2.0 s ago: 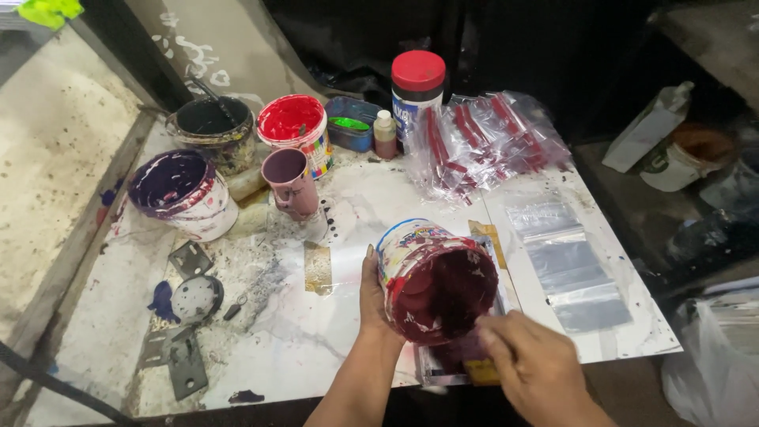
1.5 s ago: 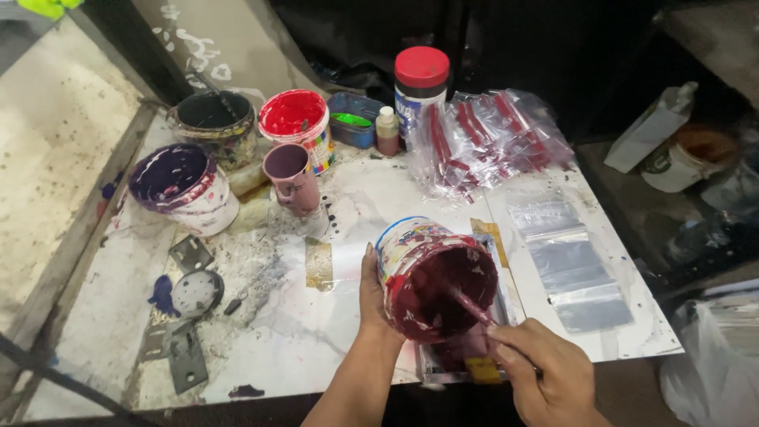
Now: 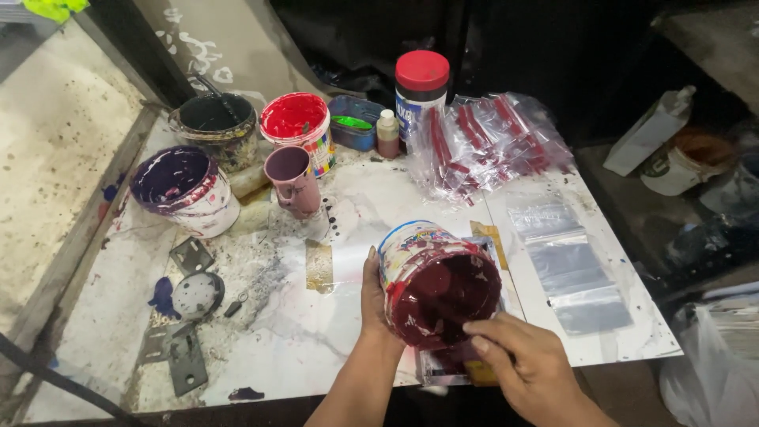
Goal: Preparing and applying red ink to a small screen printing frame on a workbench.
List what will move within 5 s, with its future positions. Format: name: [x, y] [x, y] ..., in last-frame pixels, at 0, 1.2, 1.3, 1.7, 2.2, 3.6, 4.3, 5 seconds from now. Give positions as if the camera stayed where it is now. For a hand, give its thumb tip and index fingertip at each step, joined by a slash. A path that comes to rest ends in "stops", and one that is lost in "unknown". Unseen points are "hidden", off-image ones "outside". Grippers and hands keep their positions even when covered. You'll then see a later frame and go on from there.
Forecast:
ink-covered stirring stick: [467, 330] [502, 309] [494, 312] [479, 334] [490, 312] [472, 327] [489, 310] [476, 315]
right hand: [480, 341]/[467, 328] [509, 327]/[498, 307] [497, 336]/[490, 320] [487, 345]/[474, 334] [496, 326]/[491, 314] [497, 343]/[476, 333] [503, 336]/[490, 316] [475, 337]/[469, 327]

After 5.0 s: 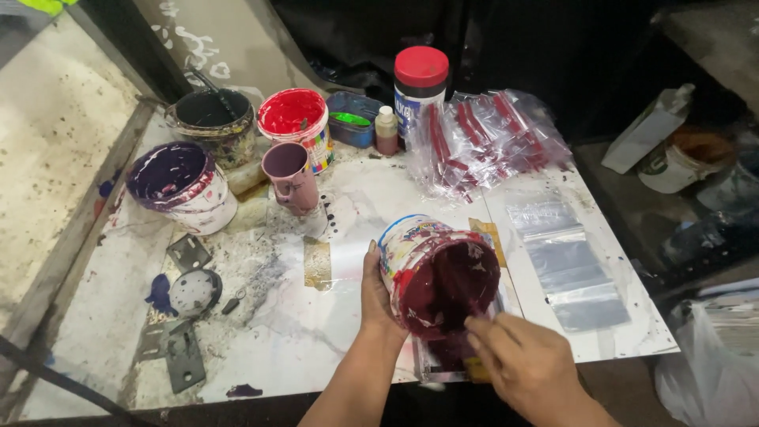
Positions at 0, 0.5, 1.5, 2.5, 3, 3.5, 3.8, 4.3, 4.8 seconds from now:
white tub of maroon ink: [438, 278] [436, 280] [434, 284] [436, 281] [438, 281] [439, 282] [438, 281] [427, 271] [423, 268]
ink-covered stirring stick: [474, 312] [468, 320] [476, 332] [493, 319] [487, 333] [484, 337] [479, 340] [479, 315] [473, 303]
left hand: [377, 243]/[412, 240] [375, 246]/[409, 242] [371, 250]/[406, 247] [371, 249]/[406, 244] [375, 247]/[411, 242] [376, 248]/[411, 243] [376, 246]/[409, 242] [369, 238]/[405, 236] [365, 235]/[396, 233]
right hand: [473, 334]/[468, 324] [472, 343]/[464, 330] [478, 349]/[473, 336] [519, 337]/[503, 327] [514, 345]/[495, 339] [497, 349]/[484, 342] [495, 352]/[484, 347] [484, 332]/[477, 318] [495, 323]/[478, 311]

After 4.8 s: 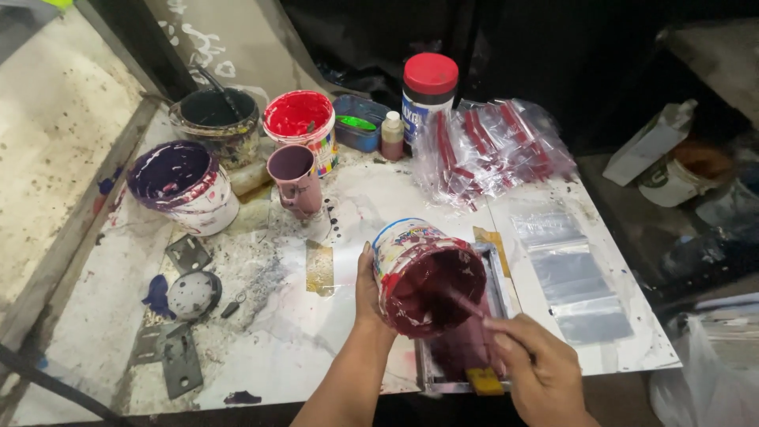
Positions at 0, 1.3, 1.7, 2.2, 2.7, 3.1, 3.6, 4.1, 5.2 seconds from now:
white tub of maroon ink: [428, 278] [446, 285] [432, 302] [428, 313] [428, 308] [421, 306] stops
ink-covered stirring stick: [482, 316] [486, 341] [483, 350] [465, 367] [470, 357] [457, 352] [457, 349] [460, 346] [470, 335]
left hand: [371, 242]/[402, 241] [385, 248]/[421, 249] [368, 268]/[409, 261] [364, 278]/[403, 279] [363, 275]/[403, 275] [355, 278]/[395, 273] stops
right hand: [503, 337]/[486, 324] [499, 361]/[487, 353] [513, 373]/[497, 364] [484, 396]/[471, 386] [481, 369]/[470, 367] [489, 368]/[470, 363] [475, 364]/[464, 366] [467, 360]/[458, 359] [489, 353]/[473, 346]

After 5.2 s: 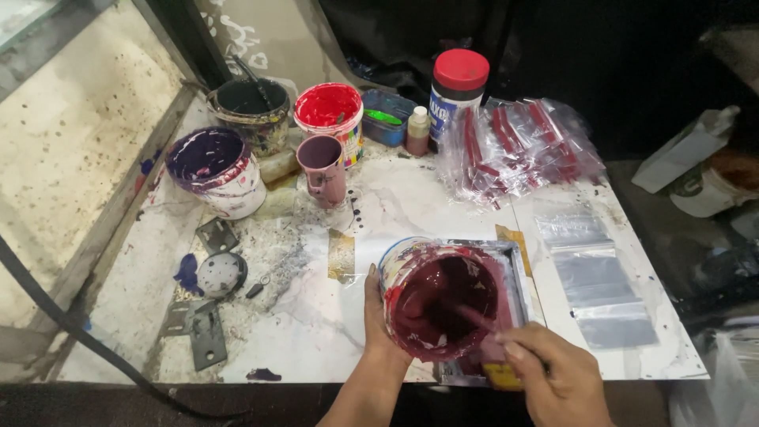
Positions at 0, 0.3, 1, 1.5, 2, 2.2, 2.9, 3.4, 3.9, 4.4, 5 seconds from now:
white tub of maroon ink: [439, 299] [442, 299] [444, 301] [445, 302] [432, 290] [431, 288] [425, 284] [425, 278] stops
ink-covered stirring stick: [492, 329] [493, 324] [489, 341] [500, 329] [498, 334] [505, 324] [491, 322] [511, 309] [523, 305] [534, 296] [538, 289]
left hand: [375, 265]/[415, 263] [378, 266]/[417, 262] [382, 265]/[417, 265] [380, 267]/[421, 273] [372, 259]/[402, 254] [373, 259]/[404, 253] [365, 258]/[398, 254] [368, 251]/[395, 248] stops
right hand: [511, 347]/[495, 339] [517, 345]/[500, 341] [499, 353]/[490, 357] [523, 356]/[508, 346] [542, 365]/[525, 347] [561, 356]/[545, 343] [535, 343]/[523, 332] [559, 324]/[548, 315] [581, 313]/[568, 312] [602, 308]/[588, 307] [614, 302]/[598, 304]

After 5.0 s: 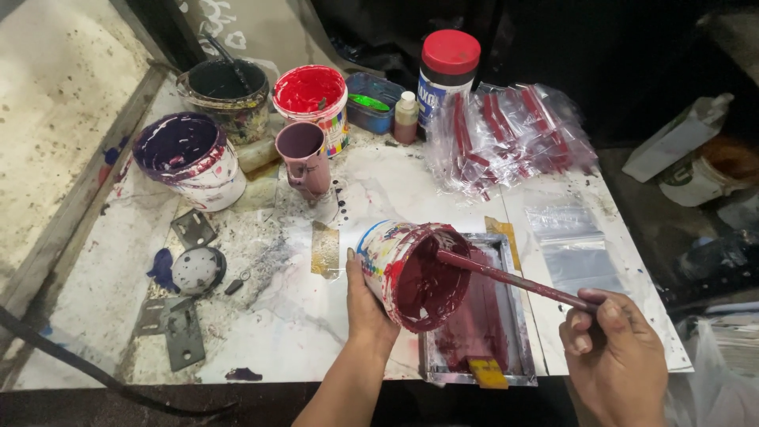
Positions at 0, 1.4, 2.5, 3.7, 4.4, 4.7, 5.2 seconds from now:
white tub of maroon ink: [414, 274] [383, 272] [385, 275] [389, 279] [389, 280] [389, 279] [402, 278]
ink-covered stirring stick: [525, 285] [538, 291] [515, 299] [500, 301] [499, 303] [518, 302] [449, 338]
left hand: [352, 250]/[383, 243] [321, 253]/[352, 241] [323, 256]/[355, 242] [325, 258]/[361, 247] [326, 259]/[359, 249] [327, 257]/[360, 248] [336, 258]/[375, 245]
right hand: [603, 299]/[586, 300] [602, 306]/[591, 307] [555, 315]/[548, 306] [528, 318]/[526, 309] [529, 320]/[526, 310] [572, 327]/[569, 318] [475, 356]/[469, 332]

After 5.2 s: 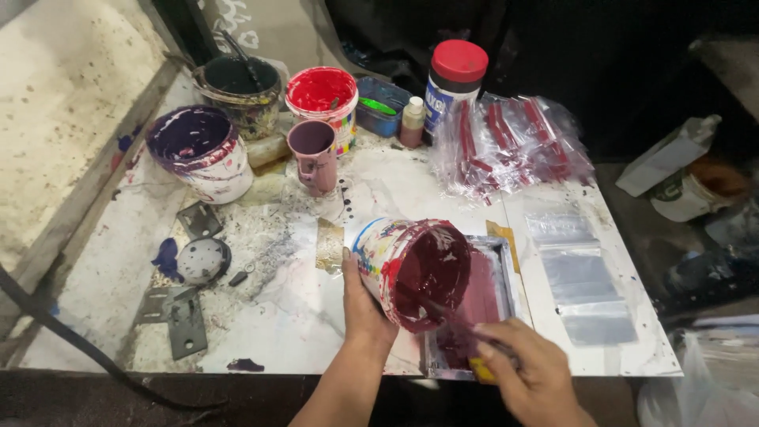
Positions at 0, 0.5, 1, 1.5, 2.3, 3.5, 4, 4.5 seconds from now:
white tub of maroon ink: [412, 272] [414, 238] [413, 168] [400, 168] stops
ink-covered stirring stick: [463, 324] [450, 299] [439, 188] [421, 177] [405, 168] stops
small yellow squeegee: [483, 370] [483, 370] [483, 370] [483, 370] [483, 369] [473, 364] [475, 366] [479, 300]
left hand: [346, 251]/[383, 242] [354, 221]/[395, 218] [359, 165]/[362, 180] [363, 188]/[370, 193] [423, 315]/[422, 288] [469, 383]/[432, 303] [468, 382]/[434, 312] [469, 381]/[433, 310]
right hand: [480, 349]/[475, 327] [463, 263]/[445, 247] [441, 207]/[432, 194] [432, 203]/[429, 198] [492, 366]/[490, 337] [476, 377]/[474, 363] [475, 369]/[475, 357] [480, 289]/[478, 295]

